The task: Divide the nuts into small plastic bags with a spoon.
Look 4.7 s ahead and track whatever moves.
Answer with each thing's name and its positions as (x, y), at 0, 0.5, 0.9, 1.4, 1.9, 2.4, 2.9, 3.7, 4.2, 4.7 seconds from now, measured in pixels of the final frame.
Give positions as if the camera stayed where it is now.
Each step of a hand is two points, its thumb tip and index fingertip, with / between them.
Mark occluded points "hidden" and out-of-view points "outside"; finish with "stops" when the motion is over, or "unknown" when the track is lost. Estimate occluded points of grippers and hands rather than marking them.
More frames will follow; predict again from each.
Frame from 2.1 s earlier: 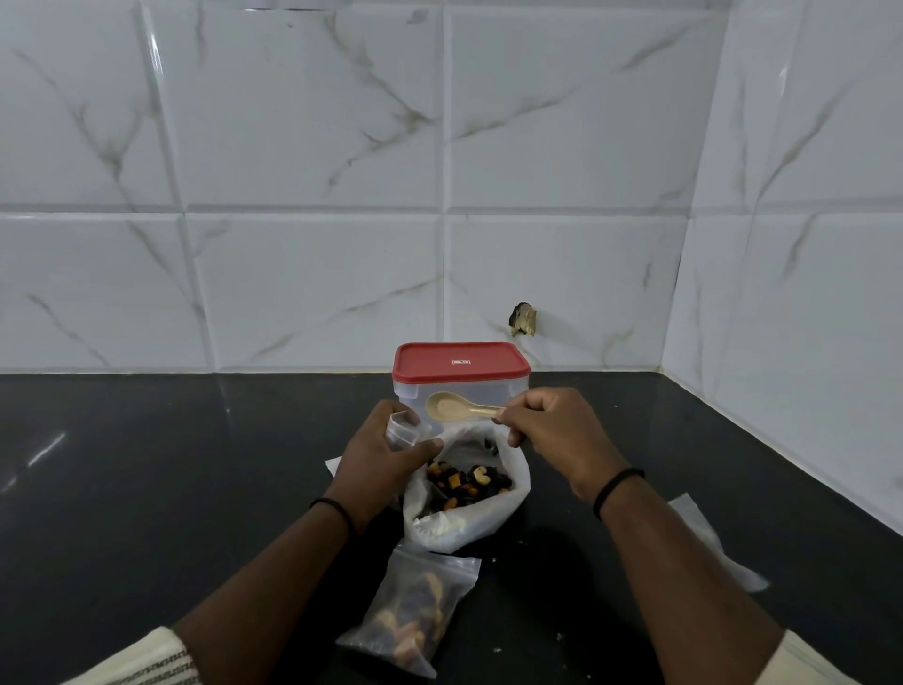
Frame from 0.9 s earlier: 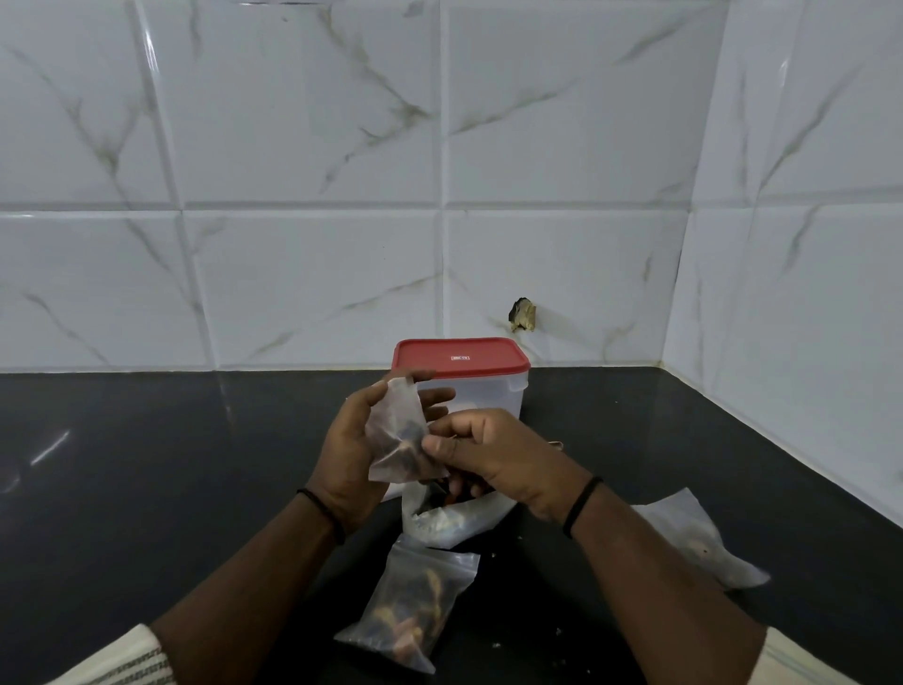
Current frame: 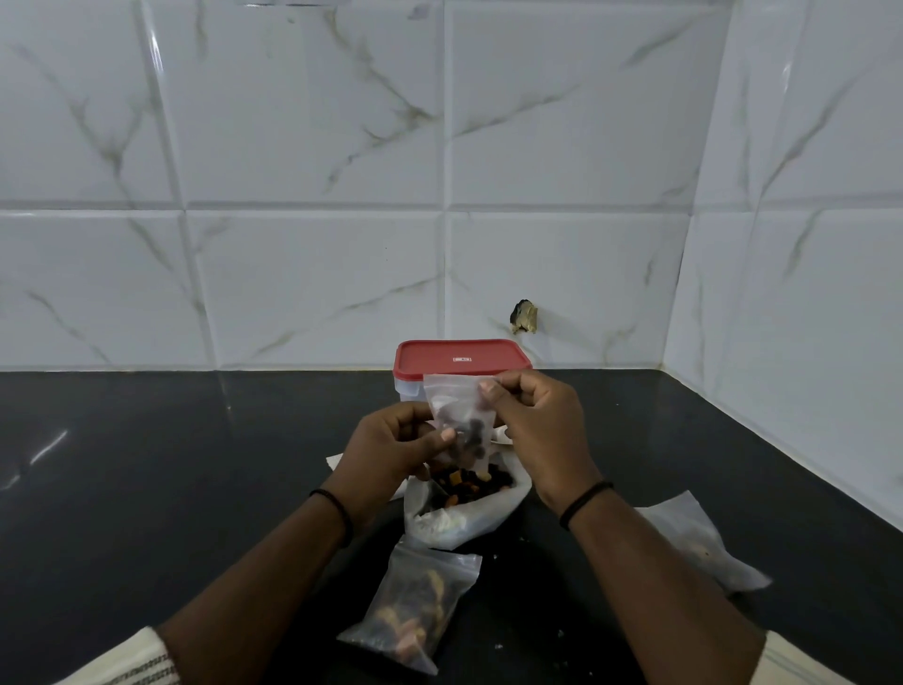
small clear zip bag: (460, 419) (474, 402) (441, 412) (446, 424) (449, 440) (450, 449) (449, 438) (447, 442) (519, 461) (590, 580)
small clear zip bag: hidden hidden hidden hidden hidden hidden hidden hidden (334, 469) (357, 470)
left hand: (449, 436)/(452, 421) (453, 437)/(446, 442) (452, 443)/(451, 432) (434, 424)/(442, 426) (426, 410)/(430, 415) (432, 412)/(434, 421) (423, 403)/(428, 418) (427, 397)/(436, 419) (425, 409)/(439, 437) (406, 421)/(406, 438)
right hand: (487, 382)/(483, 393) (512, 373)/(505, 382) (478, 379)/(483, 385) (462, 404)/(467, 411) (472, 399)/(470, 409) (450, 413)/(458, 418) (467, 406)/(470, 408) (466, 409)/(469, 414) (528, 411)/(528, 420) (578, 511)/(591, 516)

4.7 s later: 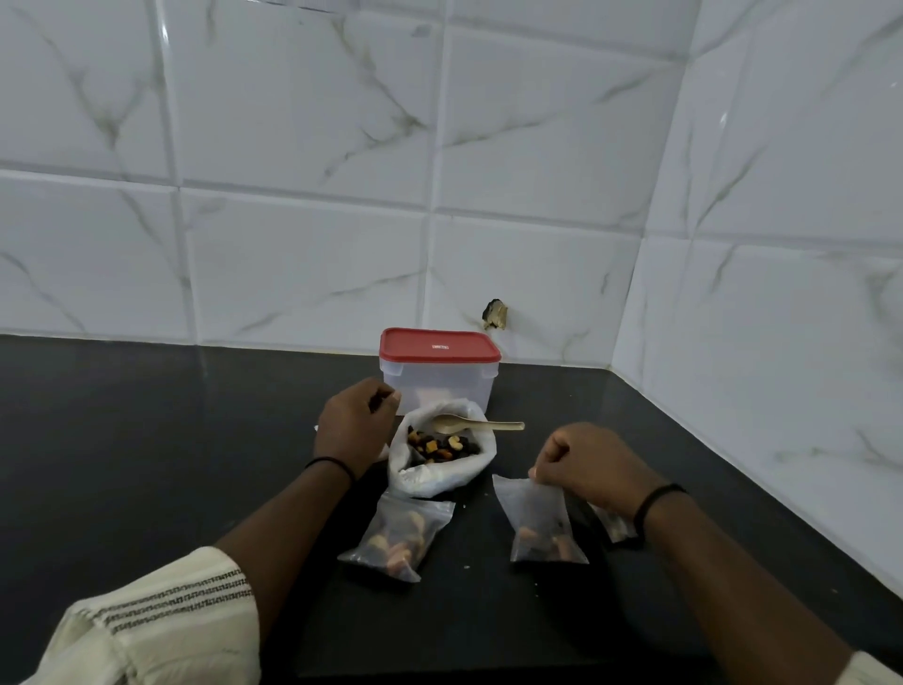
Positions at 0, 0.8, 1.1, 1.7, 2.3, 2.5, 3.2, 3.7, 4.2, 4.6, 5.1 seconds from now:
small clear zip bag: (539, 521) (520, 529) stops
small clear zip bag: (349, 433) (377, 436) (376, 435) (368, 434) (387, 384) (393, 390) (422, 390) (424, 379) (431, 379) (430, 378) (408, 390)
left hand: (393, 395)/(392, 410) (380, 447)/(360, 437) (386, 461)/(373, 444) (355, 411)/(360, 422) (346, 366)/(364, 372) (351, 372)/(372, 375) (427, 397)/(418, 393) (412, 385)/(419, 395) (411, 389)/(425, 399) (414, 391)/(421, 408) (414, 401)/(399, 424)
right hand: (533, 471)/(543, 475) (410, 419)/(416, 424) (417, 423)/(423, 427) (417, 421)/(423, 424) (422, 394)/(416, 391) (428, 380)/(416, 391) (425, 393)/(430, 404) (417, 405)/(412, 394) (423, 398)/(418, 399) (426, 398)/(425, 399) (419, 405)/(414, 404)

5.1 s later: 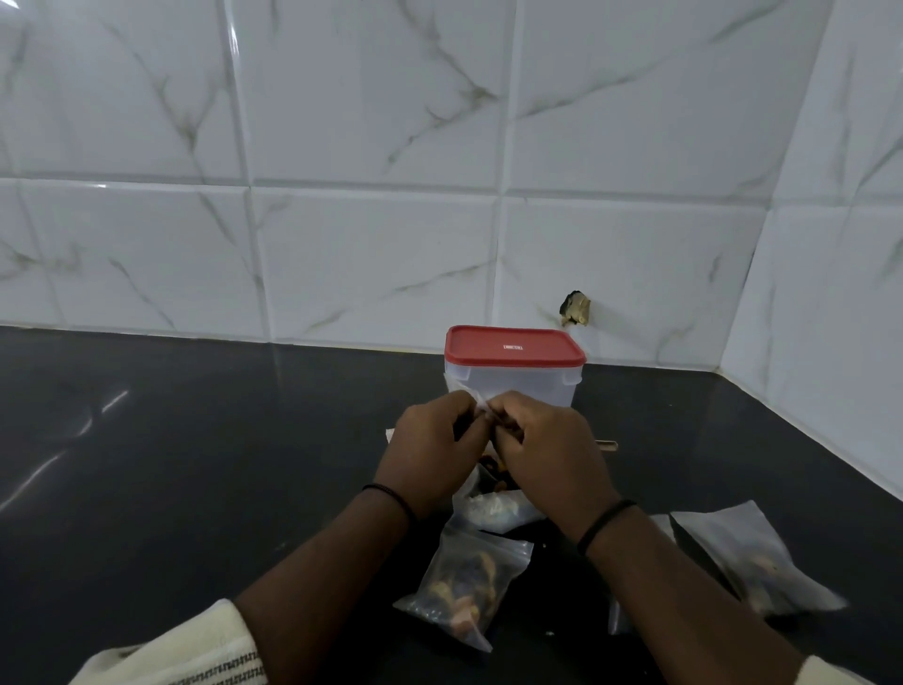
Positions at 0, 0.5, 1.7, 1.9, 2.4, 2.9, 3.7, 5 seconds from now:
wooden spoon: (605, 445) (605, 445) (605, 445) (605, 445) (605, 445) (605, 445) (605, 445) (543, 437)
small clear zip bag: (477, 403) (485, 405) (497, 419) (486, 413) (483, 406) (477, 393) (487, 404) (469, 426)
left hand: (483, 413)/(465, 439) (473, 410)/(453, 437) (514, 453)/(513, 360) (478, 439)/(492, 365) (498, 427)/(494, 371) (448, 359)/(439, 390) (504, 453)/(500, 360) (503, 446)/(477, 409)
right hand: (490, 419)/(484, 416) (504, 408)/(513, 417) (510, 409)/(519, 425) (495, 404)/(509, 402) (481, 394)/(496, 424) (507, 376)/(499, 398) (516, 386)/(481, 386) (573, 436)/(591, 446)

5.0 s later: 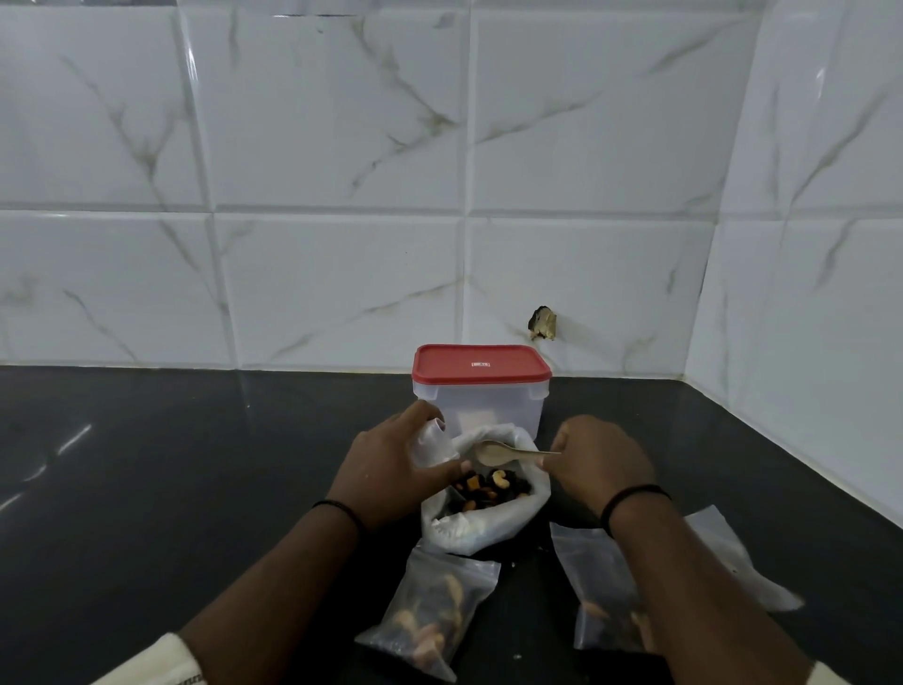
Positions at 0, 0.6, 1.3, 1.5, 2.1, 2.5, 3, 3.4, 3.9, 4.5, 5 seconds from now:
wooden spoon: (511, 453) (529, 429) (523, 445) (526, 436) (477, 405) (478, 398) (511, 440) (501, 453) (516, 428) (464, 411) (513, 435)
left hand: (469, 465)/(443, 428) (469, 469)/(446, 434) (469, 469)/(446, 434) (469, 468)/(446, 432) (474, 451)/(448, 414) (471, 445)/(445, 412) (456, 441)/(424, 418) (463, 446)/(431, 418) (465, 448)/(432, 420) (468, 453)/(442, 417) (465, 449)/(433, 419)
right hand: (540, 450)/(558, 460) (540, 400)/(548, 404) (556, 425)/(549, 435) (561, 415)/(553, 424) (492, 388)/(491, 388) (505, 370)/(504, 372) (533, 415)/(535, 433) (529, 437)/(524, 445) (550, 413)/(544, 420) (481, 406)/(477, 398) (537, 407)/(539, 425)

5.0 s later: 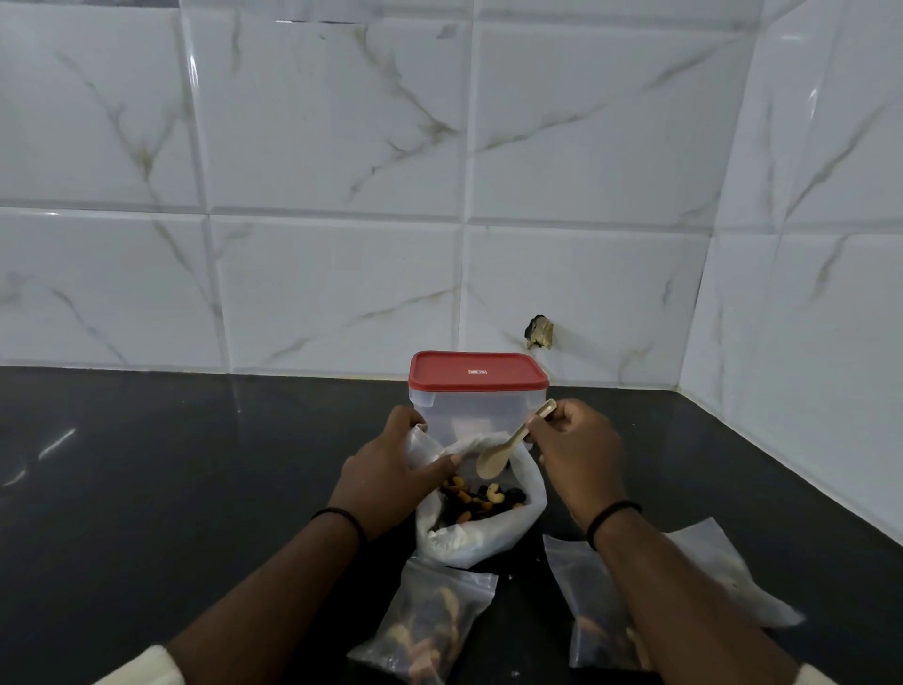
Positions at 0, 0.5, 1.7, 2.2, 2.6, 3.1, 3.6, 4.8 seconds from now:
wooden spoon: (511, 443) (486, 465) (465, 420) (528, 440) (514, 460) (511, 463) (481, 425) (515, 462)
right hand: (535, 415)/(537, 433) (515, 448)/(513, 455) (490, 424)/(487, 414) (550, 405)/(546, 409) (543, 429)/(535, 434) (547, 446)/(538, 449) (513, 406)/(505, 410) (547, 444)/(534, 454)

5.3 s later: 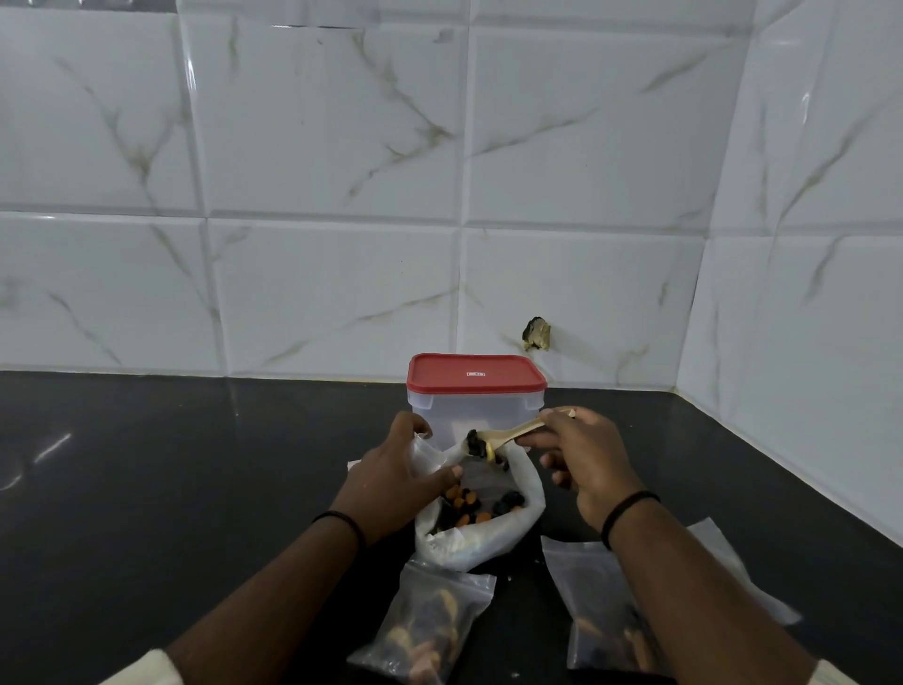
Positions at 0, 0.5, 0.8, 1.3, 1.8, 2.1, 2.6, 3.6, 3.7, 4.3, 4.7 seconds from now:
wooden spoon: (514, 432) (479, 437) (471, 430) (453, 418) (514, 424) (499, 455) (496, 464) (461, 420) (477, 419) (509, 469) (502, 476)
small clear zip bag: (427, 456) (428, 460) (426, 455) (426, 445) (398, 425) (418, 446) (416, 446) (419, 447) stops
left hand: (460, 467)/(431, 430) (464, 476)/(429, 434) (458, 465)/(422, 432) (456, 452)/(421, 423) (431, 418)/(404, 403) (451, 447)/(418, 422) (449, 447)/(419, 423) (456, 452)/(425, 423) stops
right hand: (547, 420)/(536, 428) (503, 420)/(500, 430) (489, 410)/(493, 426) (475, 413)/(469, 409) (542, 393)/(540, 401) (520, 431)/(521, 439) (531, 442)/(525, 448) (499, 404)/(494, 405) (516, 402)/(511, 405) (531, 434)/(525, 442) (536, 451)/(529, 456)

